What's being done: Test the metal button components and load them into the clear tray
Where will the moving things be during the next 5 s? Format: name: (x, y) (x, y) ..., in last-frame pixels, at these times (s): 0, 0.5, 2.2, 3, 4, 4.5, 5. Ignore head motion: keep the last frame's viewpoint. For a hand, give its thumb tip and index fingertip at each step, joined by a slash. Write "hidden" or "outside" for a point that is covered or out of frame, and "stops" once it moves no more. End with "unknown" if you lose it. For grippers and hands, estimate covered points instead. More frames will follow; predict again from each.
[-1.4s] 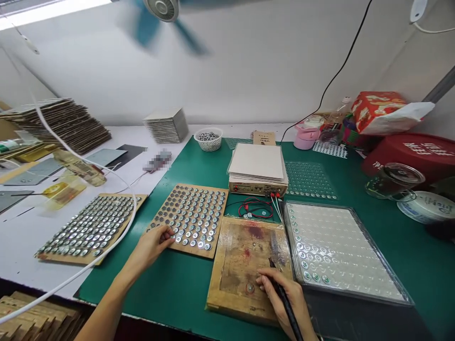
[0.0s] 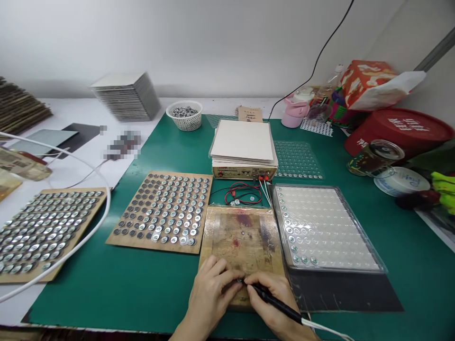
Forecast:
black test probe pen: (277, 303) (274, 299) (272, 298) (288, 322) (277, 299) (269, 302) (357, 298)
round metal button component: hidden hidden hidden (144, 229) (242, 279) (242, 274) (333, 266)
left hand: (242, 278)/(245, 275) (213, 262)/(215, 261) (184, 247)/(187, 247) (141, 227)/(145, 229) (239, 276)/(242, 274) (198, 245)/(200, 248) unknown
right hand: (251, 285)/(244, 289) (249, 282)/(247, 291) (248, 282)/(249, 293) (282, 285)/(264, 276) (252, 285)/(245, 288) (250, 285)/(239, 280) (334, 268)/(324, 260)

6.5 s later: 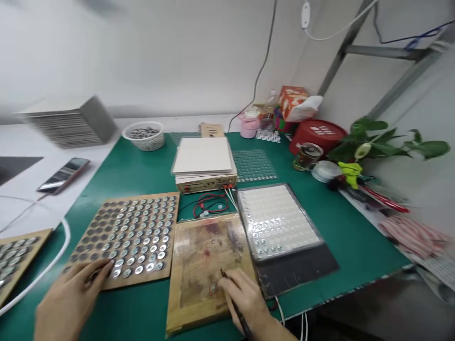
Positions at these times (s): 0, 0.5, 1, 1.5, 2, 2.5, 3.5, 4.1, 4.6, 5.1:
black test probe pen: (237, 311) (306, 264) (249, 296) (235, 296) (312, 260) (258, 296) (246, 311) (317, 259) (247, 296) (248, 293)
round metal button component: (219, 285) (290, 247) stops
round metal button component: (112, 262) (170, 272) (218, 287) (219, 279) (298, 244) stops
round metal button component: hidden hidden hidden hidden (110, 244) (213, 285) (229, 273) (300, 242) stops
round metal button component: hidden hidden hidden hidden hidden hidden (116, 252) (205, 289) (217, 288) (218, 284)
left hand: (104, 262)/(110, 262) (169, 274)/(168, 275) (213, 284)/(216, 281) (139, 251)/(141, 251) (109, 242)/(108, 247) (214, 285)/(211, 290) (114, 252)/(117, 251) (200, 285)/(199, 289) (215, 285)/(216, 284) (217, 285)/(216, 284)
right hand: (237, 281)/(223, 281) (290, 244)/(286, 240) (224, 288)/(217, 294) (224, 288)/(209, 286) (297, 243)/(293, 238) (237, 276)/(231, 277) (242, 277)/(228, 276) (298, 240)/(296, 234) (224, 289)/(218, 296) (221, 287)/(218, 294)

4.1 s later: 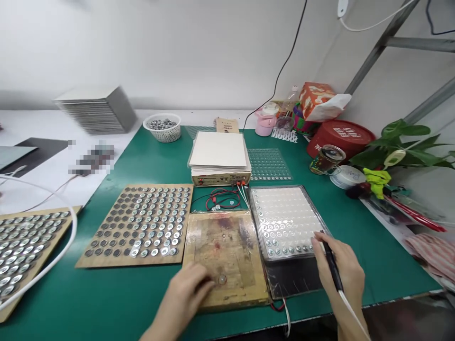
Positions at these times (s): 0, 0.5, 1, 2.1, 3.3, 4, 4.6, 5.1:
black test probe pen: (332, 265) (255, 292) (255, 289) (253, 292) (329, 269) (263, 295) (253, 294) (246, 314)
round metal button component: (214, 279) (225, 281) (226, 277) (222, 278) (322, 246) stops
round metal button component: hidden hidden hidden (137, 221) (223, 277) (222, 278) (223, 273) (230, 281)
left hand: (209, 275)/(208, 279) (223, 277)/(224, 276) (225, 277)/(224, 276) (136, 221)/(133, 225) (221, 279)/(221, 279) (221, 277)/(222, 277) (182, 252)/(185, 253) (141, 213)/(132, 220)
right hand: (312, 244)/(310, 237) (232, 282)/(226, 288) (229, 280)/(226, 286) (229, 281)/(223, 287) (319, 246)/(314, 240) (238, 281)/(232, 282) (231, 277)/(225, 282) (241, 289)/(224, 283)

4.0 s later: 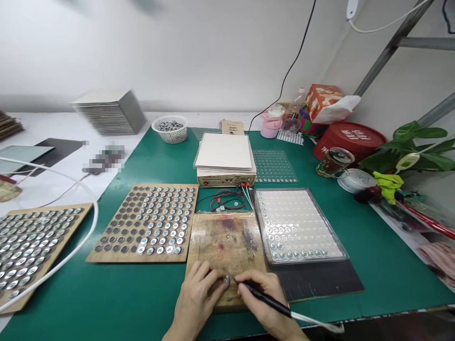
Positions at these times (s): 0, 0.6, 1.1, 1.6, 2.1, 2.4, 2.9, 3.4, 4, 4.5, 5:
black test probe pen: (268, 299) (258, 298) (250, 317) (339, 285) (353, 303) (260, 295) (258, 292) (286, 312) (356, 268) (258, 295) (260, 303)
round metal button component: (226, 279) (227, 274) (234, 283) (274, 271) (312, 259) (333, 253) stops
round metal button component: hidden hidden (144, 217) (222, 283) (226, 282) (228, 281) (225, 279) (269, 267) (337, 253) stops
round metal button component: hidden hidden hidden hidden hidden hidden hidden (147, 240) (219, 282) (228, 279) (227, 277)
left hand: (225, 278)/(226, 278) (188, 251)/(191, 252) (150, 211)/(141, 218) (221, 282)/(216, 285) (225, 284)/(225, 282) (225, 281)/(226, 279) (220, 276)/(221, 275) (146, 241)/(145, 241) (216, 276)/(214, 284) (226, 278)/(227, 275) (184, 261)/(184, 260)
right hand: (243, 283)/(236, 284) (236, 279)/(229, 284) (245, 291)/(229, 284) (324, 258)/(315, 249) (314, 260)/(312, 252) (235, 285)/(228, 291) (235, 281)/(234, 292) (277, 273)/(265, 265) (345, 248)/(344, 239) (235, 283)/(230, 288) (235, 279)/(227, 283)

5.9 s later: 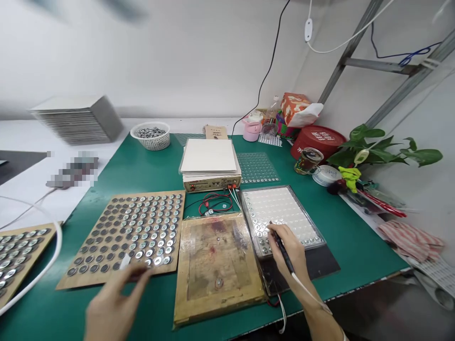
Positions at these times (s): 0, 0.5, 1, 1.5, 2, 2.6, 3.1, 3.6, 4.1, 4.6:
black test probe pen: (282, 250) (256, 291) (250, 291) (250, 289) (249, 300) (273, 238) (255, 291) (250, 285) stops
round metal button component: (150, 269) (219, 283) (218, 283) (217, 281) (218, 278) (264, 224) hidden hidden hidden hidden
round metal button component: hidden hidden hidden (136, 264) (136, 264) (136, 263) (220, 281) stops
left hand: (152, 271)/(150, 271) (218, 283)/(217, 286) (217, 281)/(219, 281) (143, 269)/(141, 265) (137, 268)/(134, 263) (136, 259)/(130, 266) (219, 281)/(219, 284) (217, 280)/(219, 280) (219, 284)/(217, 282) (220, 284)/(218, 284)
right hand: (266, 237)/(259, 234) (235, 275)/(229, 276) (225, 284)/(221, 292) (226, 283)/(222, 291) (227, 283)/(218, 289) (267, 226)/(259, 224) (232, 276)/(227, 282) (226, 281)/(225, 292) stops

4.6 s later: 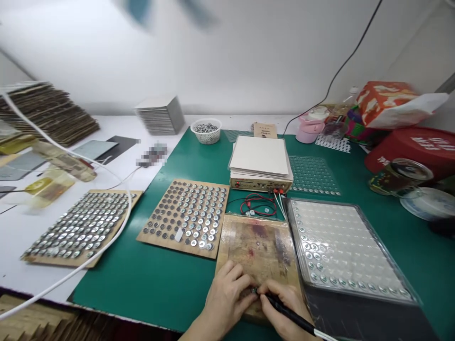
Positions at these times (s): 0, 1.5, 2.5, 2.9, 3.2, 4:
black test probe pen: (290, 314) (291, 314) (285, 318) (324, 246) (337, 268) (293, 316)
round metal button component: hidden (253, 288) (267, 277) (308, 230) hidden hidden
round metal button component: hidden hidden (190, 227) (200, 232) (255, 291) (254, 287)
left hand: (256, 292)/(253, 291) (254, 287)/(250, 290) (190, 228)/(189, 227) (203, 232)/(200, 234) (255, 291)/(253, 295) (242, 276)/(244, 278)
right hand: (261, 293)/(260, 303) (265, 296)/(258, 300) (280, 281)/(263, 277) (312, 229)/(305, 228) (311, 241)/(304, 230) (265, 292)/(263, 302)

